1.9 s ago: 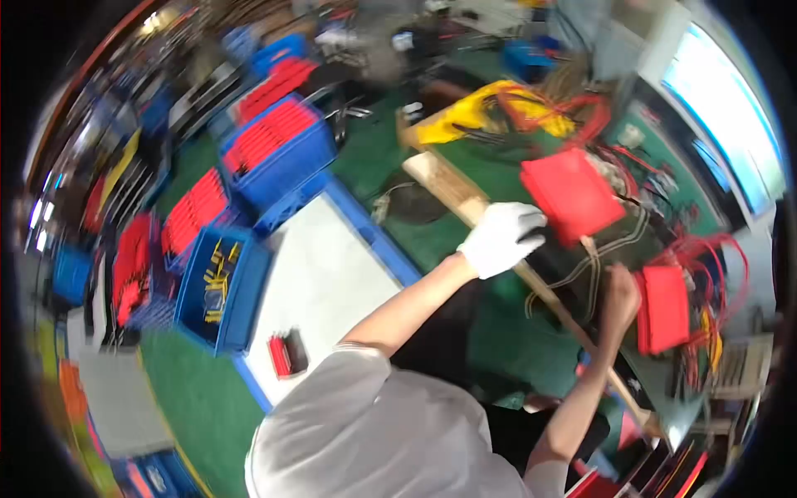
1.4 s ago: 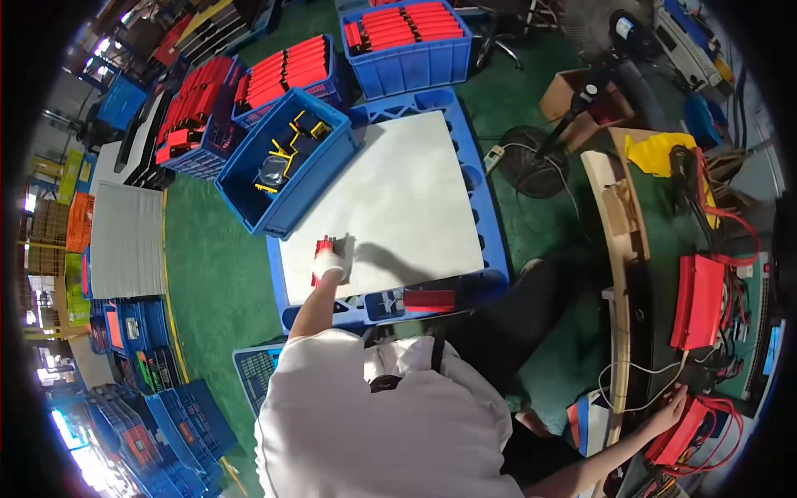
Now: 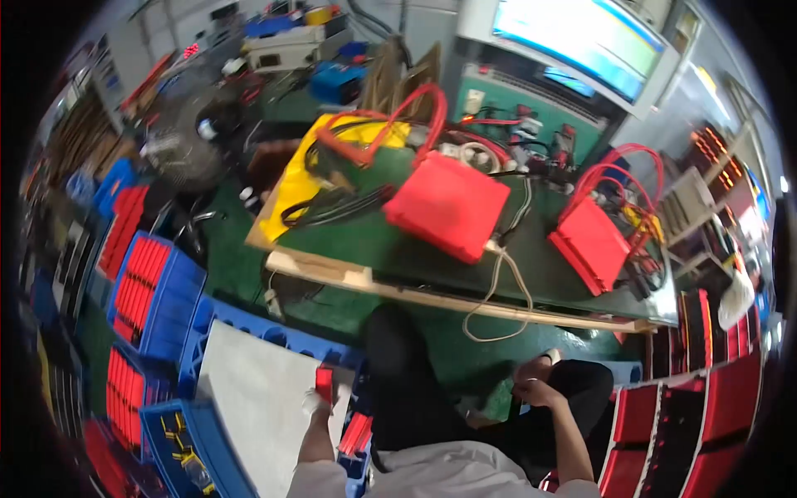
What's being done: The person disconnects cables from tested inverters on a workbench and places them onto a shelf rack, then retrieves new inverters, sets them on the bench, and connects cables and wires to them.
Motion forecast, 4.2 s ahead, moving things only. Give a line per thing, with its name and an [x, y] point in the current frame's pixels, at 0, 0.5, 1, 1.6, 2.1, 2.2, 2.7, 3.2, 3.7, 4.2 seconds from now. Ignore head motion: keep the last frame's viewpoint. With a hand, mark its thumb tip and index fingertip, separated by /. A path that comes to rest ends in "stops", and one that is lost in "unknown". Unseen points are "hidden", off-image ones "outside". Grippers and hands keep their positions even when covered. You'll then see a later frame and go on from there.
left hand: [330, 406]/[314, 396] [319, 348]/[316, 351] [507, 375]/[495, 374] [472, 396]/[464, 395] [469, 399]/[460, 396] [473, 400]/[465, 397] [467, 399]/[459, 398] [468, 399]/[461, 396] [478, 351]/[474, 350] [432, 299]/[401, 278]
right hand: [515, 394]/[515, 394] [507, 393]/[506, 393] [496, 395]/[496, 392] [484, 405]/[486, 405] [487, 418]/[487, 413] [478, 414]/[477, 408] [470, 399]/[468, 393] [485, 407]/[487, 403] [514, 375]/[514, 370] [503, 379]/[501, 378]

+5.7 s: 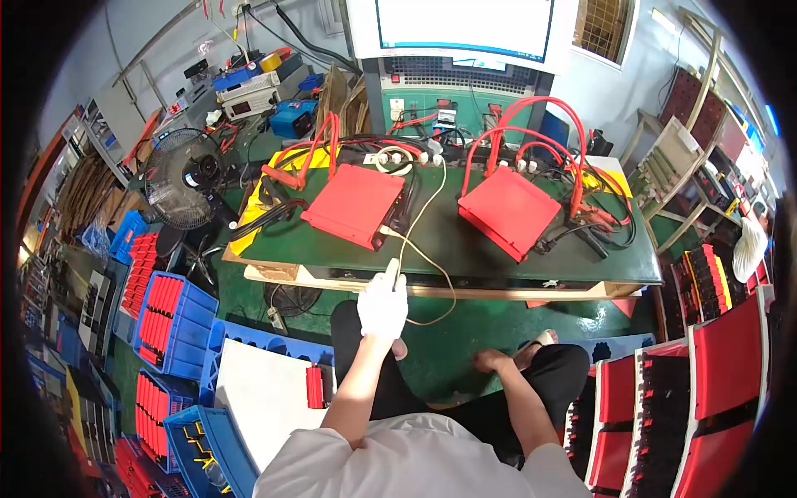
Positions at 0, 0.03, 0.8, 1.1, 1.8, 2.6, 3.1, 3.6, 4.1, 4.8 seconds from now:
red inverter: [509, 213] [509, 213] [509, 213] [509, 213] [509, 213] [509, 213] [511, 214] [532, 234] stops
red test cable: [544, 98] [544, 98] [544, 98] [544, 98] [544, 98] [544, 98] [544, 98] [544, 98] [549, 115] [548, 122]
white cable with inline switch: [394, 271] [394, 271] [396, 258] [392, 259] [383, 252] [397, 241] [408, 250] stops
left hand: [403, 278]/[392, 261] [403, 275]/[393, 259] [400, 262]/[402, 255] [397, 266]/[395, 258] [388, 261]/[385, 250] [413, 254]/[415, 240] [475, 208]/[455, 195] [487, 243]/[482, 248] [484, 211]/[481, 207] [495, 206]/[491, 197]
right hand: [475, 364]/[476, 364] [475, 364]/[475, 364] [472, 364]/[473, 363] [471, 355]/[471, 353] [433, 225]/[437, 221] [562, 226]/[579, 225] [565, 237]/[568, 233] [583, 258]/[578, 264] [568, 274]/[567, 287] [527, 271]/[509, 285]

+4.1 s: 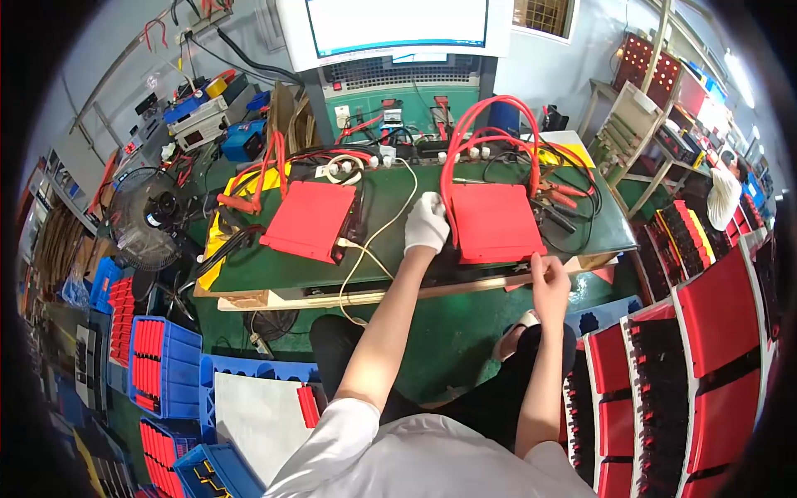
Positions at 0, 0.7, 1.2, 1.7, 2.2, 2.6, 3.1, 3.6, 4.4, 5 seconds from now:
red inverter: [496, 223] [497, 224] [496, 225] [504, 236] [507, 245] [562, 246] hidden hidden hidden hidden
red test cable: [476, 139] [476, 139] [471, 148] [450, 143] stops
red test cable: [496, 98] [497, 105] [486, 118] stops
left hand: [440, 206]/[437, 202] [449, 199]/[445, 191] [469, 242]/[467, 233] [421, 199]/[405, 191] [469, 232]/[455, 242] [464, 225]/[457, 251] [466, 226]/[457, 250] [467, 228]/[457, 251] [465, 227]/[454, 249] [460, 236]/[462, 233]
right hand: [536, 256]/[536, 269] [491, 260]/[477, 277] [488, 251]/[471, 273] [517, 266]/[502, 293] [512, 278]/[510, 292] [557, 299]/[584, 279] unknown

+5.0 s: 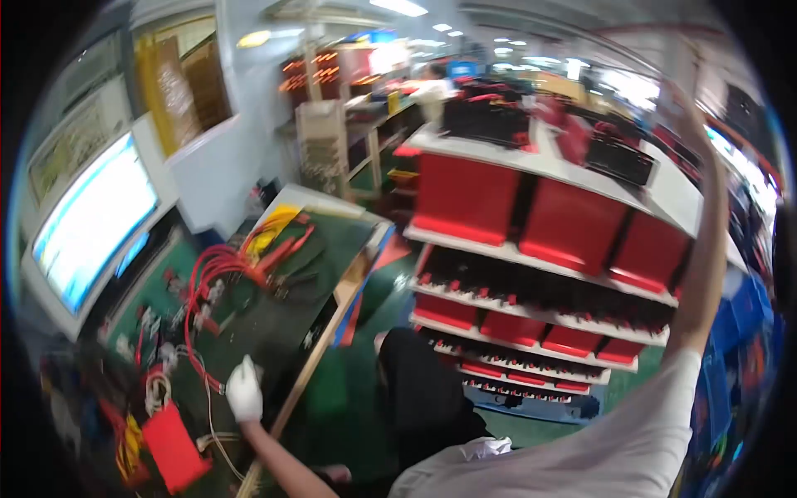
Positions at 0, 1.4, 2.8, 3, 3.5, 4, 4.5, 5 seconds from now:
red inverter: hidden outside [250, 389] [247, 348] [238, 340] stops
red test cable: [192, 309] [192, 309] [192, 309] [192, 309] [185, 301] [186, 292] [186, 298] [185, 301]
left hand: [249, 368]/[250, 364] outside [213, 389]/[206, 377] [224, 383]/[206, 388] [225, 380]/[217, 376] [236, 380]/[230, 381] [229, 376]/[231, 382] [226, 379]/[230, 383]
right hand: [656, 102]/[658, 80] [270, 390]/[265, 373] [296, 386]/[268, 357] [283, 357]/[259, 343] [242, 368]/[239, 355] [217, 365]/[214, 361] [222, 370]/[218, 364] [224, 372]/[223, 364]

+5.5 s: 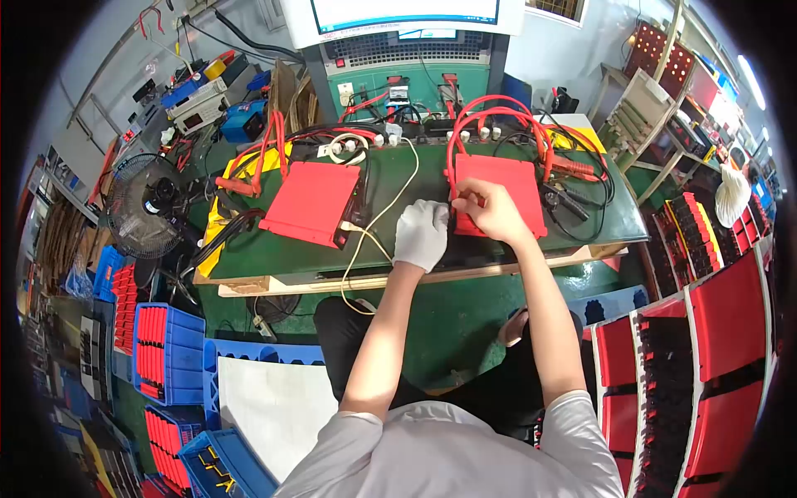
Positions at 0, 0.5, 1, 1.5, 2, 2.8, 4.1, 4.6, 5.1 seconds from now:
red test cable: [492, 97] [492, 97] [492, 97] [492, 97] [494, 94] [496, 55] [509, 70] stops
left hand: [444, 212]/[437, 211] [444, 214]/[439, 214] [447, 217]/[445, 210] [448, 217]/[444, 216] [448, 222]/[444, 215] [441, 169]/[438, 170] [441, 164]/[434, 177] [438, 167]/[436, 180] [447, 178]/[442, 176]
right hand: [456, 205]/[459, 197] [455, 207]/[457, 195] [455, 207]/[458, 199] [455, 206]/[456, 199] [461, 136]/[467, 138] [456, 135]/[456, 133] [450, 156]/[450, 147] [449, 161]/[454, 157] [445, 158]/[452, 155]

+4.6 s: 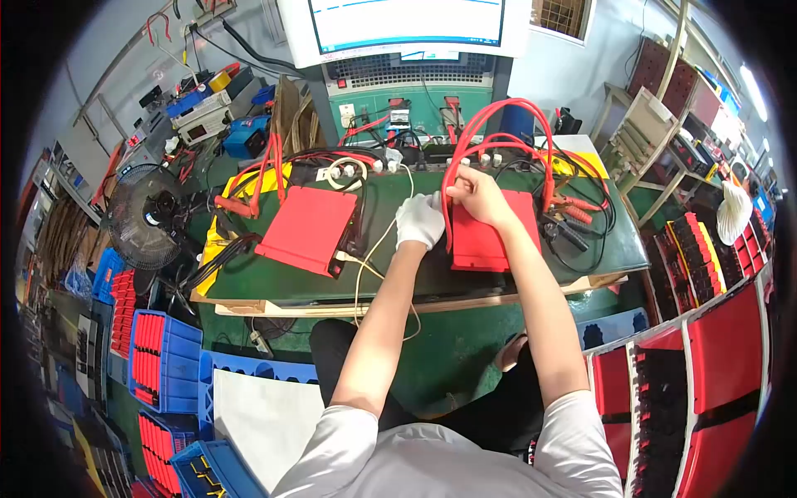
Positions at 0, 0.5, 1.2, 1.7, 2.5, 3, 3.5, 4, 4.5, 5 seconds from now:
red inverter: [494, 230] [494, 230] [494, 230] [493, 227] [483, 223] [483, 223] [480, 222] [480, 223] [475, 221] [472, 223]
black power plug with cord: [550, 229] [550, 229] [550, 229] [550, 229] [548, 253] [526, 257] [525, 255] stops
left hand: [437, 196]/[434, 209] [444, 209]/[440, 206] [439, 204]/[440, 204] [430, 200]/[428, 199] [492, 265]/[485, 251] [481, 258]/[483, 243] [482, 259]/[479, 243] [482, 260]/[480, 244] [477, 255]/[474, 242] [359, 253]/[347, 235]
right hand: [448, 191]/[453, 187] [443, 189]/[450, 185] [444, 186]/[456, 188] [478, 196]/[481, 186] [560, 254]/[570, 254] [533, 260]/[540, 247] [537, 265]/[549, 243] [488, 294]/[502, 272] [480, 293]/[501, 269] [433, 279]/[434, 276]

